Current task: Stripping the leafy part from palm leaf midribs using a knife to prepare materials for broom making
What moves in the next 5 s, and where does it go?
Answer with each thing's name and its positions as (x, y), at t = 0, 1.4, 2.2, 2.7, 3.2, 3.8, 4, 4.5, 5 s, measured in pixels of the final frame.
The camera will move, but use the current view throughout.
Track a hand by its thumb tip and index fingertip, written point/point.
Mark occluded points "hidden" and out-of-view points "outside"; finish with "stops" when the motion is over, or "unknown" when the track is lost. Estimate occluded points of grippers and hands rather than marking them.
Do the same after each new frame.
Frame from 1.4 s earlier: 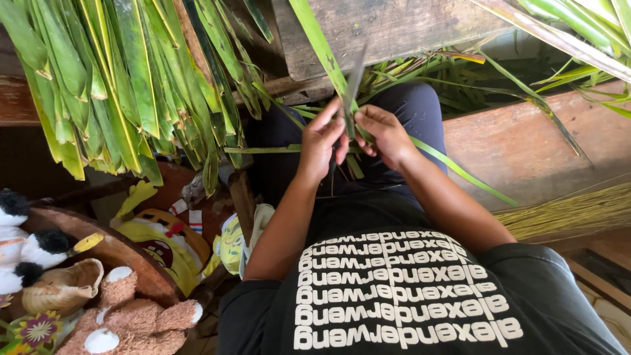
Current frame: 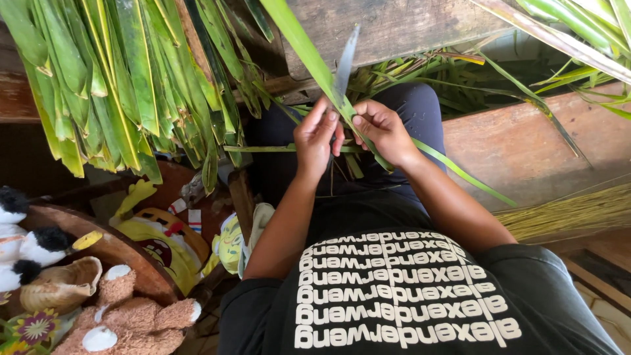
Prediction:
kitchen knife with black handle: (340, 94) (340, 92) (342, 93) (320, 86) (329, 89) (340, 97) (321, 89) (338, 95) (299, 81)
palm leaflet with thin midrib: (332, 89) (334, 88) (339, 92) (340, 98) (345, 100) (351, 111) (351, 107) (356, 103) (362, 116)
left hand: (333, 113)/(327, 89) (336, 109)/(327, 85) (339, 113)/(329, 89) (319, 105)/(303, 78) (328, 105)/(313, 78) (340, 113)/(329, 87) (322, 106)/(309, 78) (337, 114)/(323, 82) (300, 96)/(283, 69)
right hand: (355, 118)/(349, 119) (356, 110)/(352, 114) (352, 109)/(349, 113) (363, 116)/(358, 122) (360, 113)/(355, 121) (352, 104)/(348, 111) (356, 110)/(356, 119) (361, 105)/(359, 114) (371, 119)/(368, 129)

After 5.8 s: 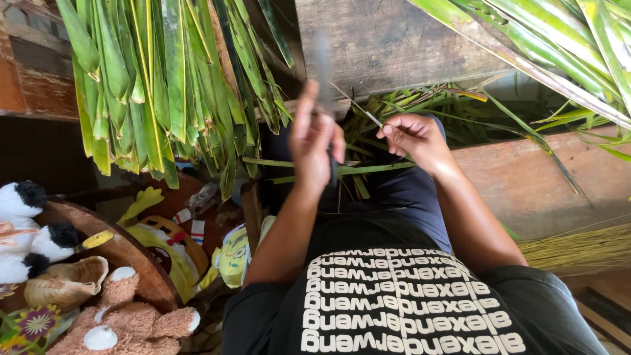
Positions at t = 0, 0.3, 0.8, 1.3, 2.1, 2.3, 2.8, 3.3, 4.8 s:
kitchen knife with black handle: (325, 106) (368, 116) (351, 108) (361, 114) (318, 106) (358, 120) (373, 126) (379, 132) (329, 100)
palm leaflet with thin midrib: (377, 122) (378, 124) (369, 124) (370, 122) (337, 111) (329, 99) (319, 89) (318, 99) (320, 97)
left hand: (326, 117)/(310, 84) (363, 134)/(359, 101) (348, 124)/(342, 98) (353, 130)/(354, 107) (317, 116)/(315, 97) (352, 134)/(355, 116) (366, 141)/(369, 116) (374, 144)/(373, 113) (328, 109)/(325, 89)
right hand: (387, 130)/(383, 137) (382, 128)/(378, 134) (377, 130)/(373, 135) (372, 127)/(366, 125) (389, 144)/(387, 148) (386, 138)/(383, 142) (386, 134)/(383, 138) (392, 126)/(390, 131) (375, 140)/(374, 136)

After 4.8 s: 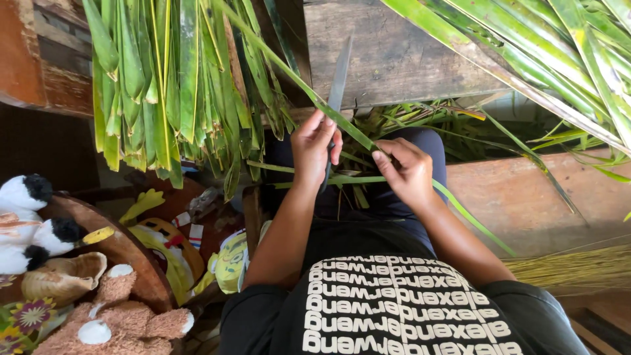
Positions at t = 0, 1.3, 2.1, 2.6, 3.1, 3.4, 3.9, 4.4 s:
kitchen knife with black handle: (333, 111) (339, 111) (333, 106) (339, 110) (337, 109) (324, 100) (354, 115) (346, 113)
palm leaflet with thin midrib: (325, 108) (332, 102) (316, 85) (321, 92) (321, 98) (315, 101) (335, 101) (332, 114)
left hand: (333, 119)/(330, 101) (335, 127)/(330, 99) (330, 125)/(320, 100) (337, 129)/(327, 102) (334, 129)/(327, 99) (323, 119)/(313, 89) (348, 135)/(340, 108) (343, 130)/(340, 104)
right hand: (377, 151)/(376, 147) (373, 150)/(367, 157) (356, 146)/(351, 152) (361, 137)/(357, 138) (371, 150)/(361, 152) (376, 163)/(368, 169) (357, 137)/(351, 132) (366, 143)/(362, 144)

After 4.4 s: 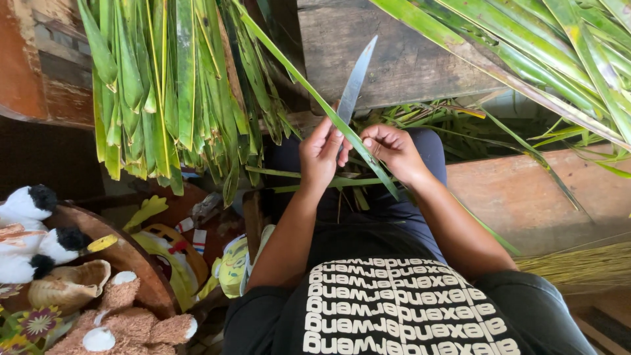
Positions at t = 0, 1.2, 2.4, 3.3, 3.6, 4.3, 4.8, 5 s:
kitchen knife with black handle: (344, 112) (317, 105) (361, 123) (375, 141) (368, 137) (351, 128) (337, 121) (349, 126)
palm leaflet with thin midrib: (330, 113) (347, 136) (370, 116) (368, 129) stops
left hand: (342, 129)/(338, 103) (317, 119)/(309, 93) (355, 142)/(341, 106) (367, 155)/(370, 121) (362, 150)/(364, 119) (348, 140)/(343, 108) (336, 135)/(328, 105) (346, 140)/(338, 108)
right hand: (365, 141)/(361, 143) (374, 146)/(368, 147) (381, 124)/(379, 125) (376, 135)/(379, 144) (375, 141)/(376, 144) stops

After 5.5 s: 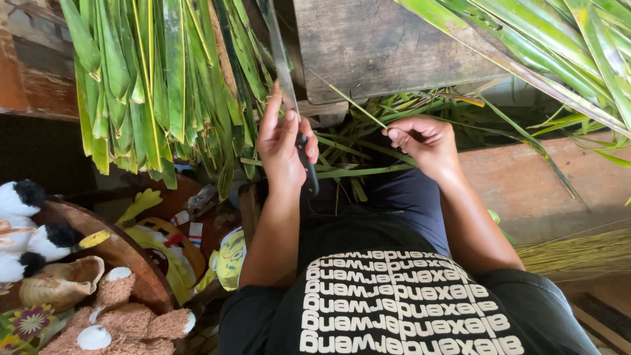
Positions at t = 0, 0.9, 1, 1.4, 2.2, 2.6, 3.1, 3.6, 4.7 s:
kitchen knife with black handle: (290, 102) (374, 134) (373, 133) (359, 129) (365, 128) (355, 127) (335, 119) stops
palm leaflet with thin midrib: (380, 123) (367, 117) (367, 117) (371, 121) (369, 121) (366, 122) (361, 121) stops
left hand: (291, 115)/(274, 84) (370, 149)/(365, 111) (367, 147)/(364, 111) (354, 136)/(351, 102) (360, 140)/(355, 105) (353, 137)/(349, 108) (335, 128)/(327, 99) (332, 128)/(321, 98) (330, 128)/(321, 100)
right hand: (390, 133)/(388, 133) (374, 128)/(376, 129) (376, 127)/(377, 129) (374, 127)/(373, 127) (373, 127)/(371, 125) (371, 127)/(368, 124) (369, 130)/(367, 126) stops

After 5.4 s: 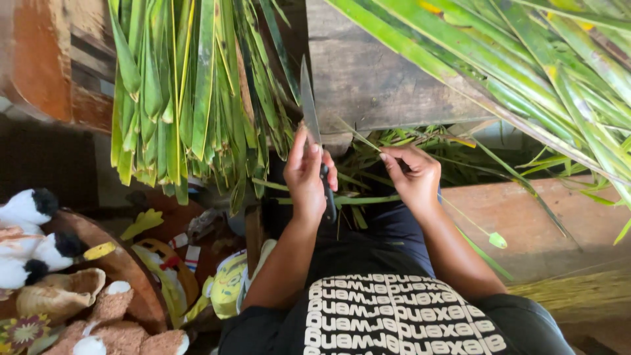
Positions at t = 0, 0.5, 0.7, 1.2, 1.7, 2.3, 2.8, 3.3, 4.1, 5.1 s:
kitchen knife with black handle: (314, 138) (318, 132) (364, 151) (348, 151) (331, 144) (372, 161) (343, 152) (352, 153) (338, 142) (386, 163)
palm leaflet with thin midrib: (382, 152) (367, 151) (368, 147) (369, 153) (368, 150) (358, 142) (364, 146) (366, 150) (365, 131) (366, 135)
left hand: (315, 148)/(301, 123) (316, 144)/(303, 119) (359, 165)/(352, 134) (344, 157)/(338, 133) (328, 151)/(320, 125) (369, 172)/(365, 143) (341, 156)/(335, 131) (350, 157)/(344, 134) (337, 150)/(337, 134) (381, 172)/(380, 136)
right hand: (384, 157)/(382, 152) (381, 164)/(379, 165) (380, 160)/(378, 159) (378, 160)/(377, 161) (379, 160)/(377, 160) (376, 156)/(377, 155) (381, 158)/(379, 157) (381, 159)/(379, 157) (390, 152)/(388, 151) (388, 153)/(388, 156)

